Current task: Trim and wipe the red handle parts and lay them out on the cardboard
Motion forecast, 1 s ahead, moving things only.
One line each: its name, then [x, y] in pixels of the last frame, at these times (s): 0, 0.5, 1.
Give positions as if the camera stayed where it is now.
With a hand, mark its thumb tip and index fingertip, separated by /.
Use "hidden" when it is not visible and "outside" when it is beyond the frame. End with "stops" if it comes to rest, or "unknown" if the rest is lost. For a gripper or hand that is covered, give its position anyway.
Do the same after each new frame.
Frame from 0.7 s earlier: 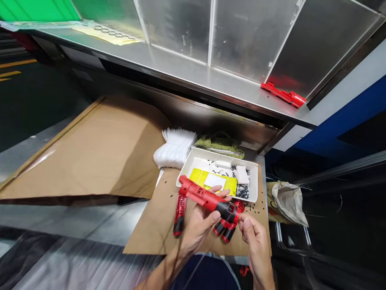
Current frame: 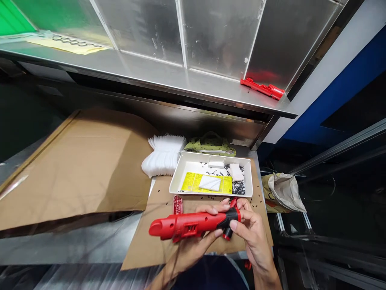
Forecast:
red handle part with black grip: [196, 223] [197, 240] [201, 208]
left hand: [221, 228]/[226, 215] [223, 234]/[224, 225] [211, 219]/[216, 200]
right hand: [230, 223]/[228, 229] [231, 219]/[229, 223] [238, 229]/[236, 221]

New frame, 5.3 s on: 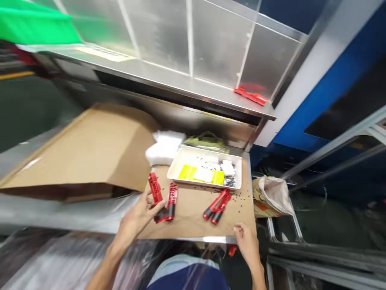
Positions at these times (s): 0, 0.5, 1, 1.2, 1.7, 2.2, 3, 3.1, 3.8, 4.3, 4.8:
red handle part with black grip: [214, 205] [214, 206] [189, 206] [185, 198] [174, 187] [176, 186] [187, 183] [193, 184] [195, 187] [196, 190] [199, 192]
metal nail clipper: hidden hidden hidden hidden hidden hidden [229, 202] [227, 203] [204, 212] [200, 215] [200, 215]
left hand: [165, 199]/[158, 191] [161, 201]/[155, 203] [189, 199]/[203, 202] [187, 194]/[196, 194] [173, 185]/[184, 184] [177, 186]/[187, 183] [183, 180]/[194, 176] [190, 180]/[201, 178] [193, 181]/[205, 177] [194, 182]/[206, 178] [196, 183]/[209, 180]
right hand: [237, 226]/[234, 227] [204, 218]/[214, 210] [184, 231]/[191, 210] [218, 186]/[215, 186] [222, 181]/[226, 181] [227, 169]/[228, 174] [234, 196]/[230, 200] [228, 202]/[224, 201] [205, 220]/[211, 214] [199, 222]/[204, 218] [198, 223]/[203, 219]

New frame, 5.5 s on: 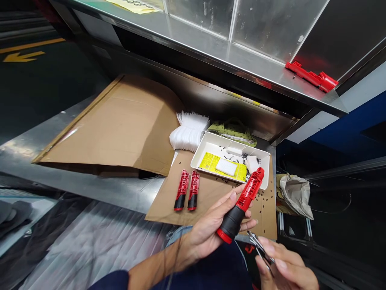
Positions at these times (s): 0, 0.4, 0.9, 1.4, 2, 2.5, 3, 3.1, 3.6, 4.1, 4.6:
metal nail clipper: [259, 247] [249, 243] [250, 242] [250, 243] [263, 250] [251, 243] [265, 251] [260, 247] [252, 242] stops
left hand: [239, 194]/[248, 187] [238, 195]/[248, 188] [242, 195]/[250, 188] [243, 195]/[251, 189] [246, 197]/[252, 189] [248, 198]/[252, 188] [247, 195]/[253, 190] [246, 194]/[253, 189] [247, 196]/[253, 189] [241, 194]/[253, 188] [243, 195]/[255, 188]
right hand: [258, 260]/[270, 268] [248, 251]/[260, 254] [252, 250]/[261, 257] [249, 249]/[261, 252] [261, 256]/[271, 263] [250, 249]/[262, 253] [258, 256]/[270, 264] [263, 256]/[273, 261] [250, 246]/[260, 252] [254, 246]/[266, 249] [253, 248]/[263, 255]

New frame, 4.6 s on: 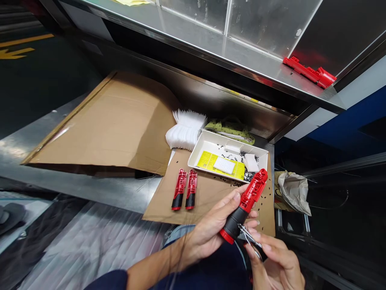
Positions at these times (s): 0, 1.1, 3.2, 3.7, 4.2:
red handle part with black grip: [244, 206] [231, 187] [214, 226] [221, 187] [215, 201]
metal nail clipper: [250, 239] [264, 210] hidden hidden hidden
left hand: [240, 193]/[252, 187] [229, 178]/[242, 183] [242, 220]/[229, 214] [226, 193]/[223, 172] unknown
right hand: [250, 248]/[260, 255] [263, 212]/[262, 205] [248, 209]/[245, 214] [267, 211]/[262, 226] [246, 211]/[239, 201]

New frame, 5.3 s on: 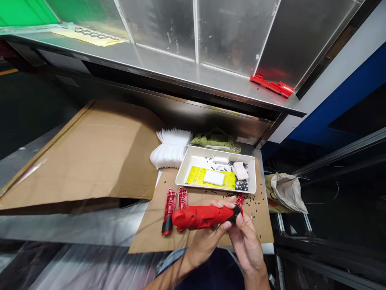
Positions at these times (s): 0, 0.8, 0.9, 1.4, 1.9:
red handle part with black grip: [207, 217] [207, 201] [206, 203] [203, 209] [202, 221]
left hand: [229, 220]/[231, 210] [214, 209]/[215, 189] [216, 212]/[216, 190] [223, 220]/[225, 205] [225, 223]/[224, 210]
right hand: [239, 215]/[231, 205] [234, 226]/[231, 219] [230, 224]/[226, 220] [232, 221]/[228, 213] [233, 216]/[228, 209]

